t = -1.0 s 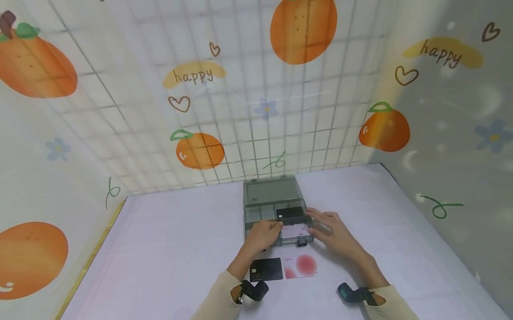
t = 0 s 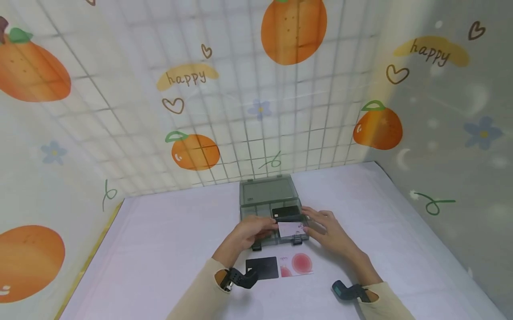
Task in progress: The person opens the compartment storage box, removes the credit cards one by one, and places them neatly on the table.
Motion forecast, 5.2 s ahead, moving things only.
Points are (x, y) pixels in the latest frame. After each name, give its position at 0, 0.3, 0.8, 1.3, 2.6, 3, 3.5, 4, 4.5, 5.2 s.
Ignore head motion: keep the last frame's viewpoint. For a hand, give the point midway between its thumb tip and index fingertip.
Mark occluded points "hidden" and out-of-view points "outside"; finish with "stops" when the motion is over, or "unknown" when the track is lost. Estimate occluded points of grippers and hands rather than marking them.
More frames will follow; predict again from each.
pale pink floral card: (291, 229) (292, 228) (293, 227) (282, 222) (259, 249) (255, 264) (256, 280) (260, 288) (261, 294) (263, 296)
left hand: (275, 221) (279, 222) (282, 223) (266, 220) (240, 247) (236, 262) (237, 276) (241, 284) (243, 291) (242, 293)

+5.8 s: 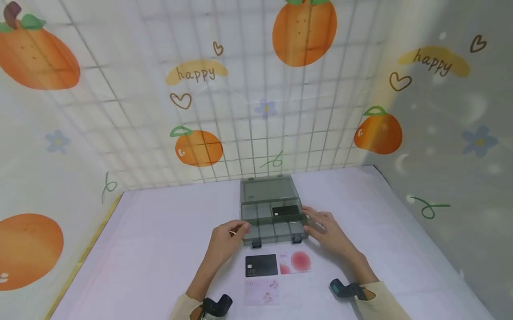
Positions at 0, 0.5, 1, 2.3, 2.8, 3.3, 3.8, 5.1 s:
left hand: (249, 225) (264, 211) (274, 213) (275, 199) (273, 198) (279, 202) (285, 201) (272, 209)

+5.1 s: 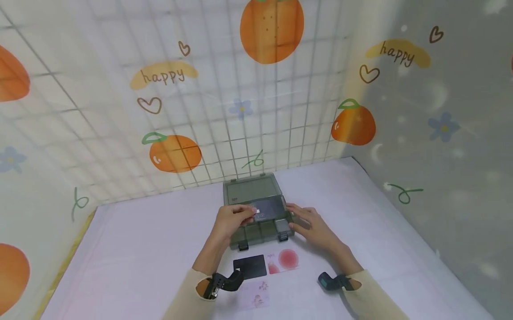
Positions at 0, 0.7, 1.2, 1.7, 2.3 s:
black chip card: (269, 209) (276, 250) (283, 269) (287, 285) (288, 288)
left hand: (254, 210) (259, 251) (266, 269) (272, 284) (271, 290)

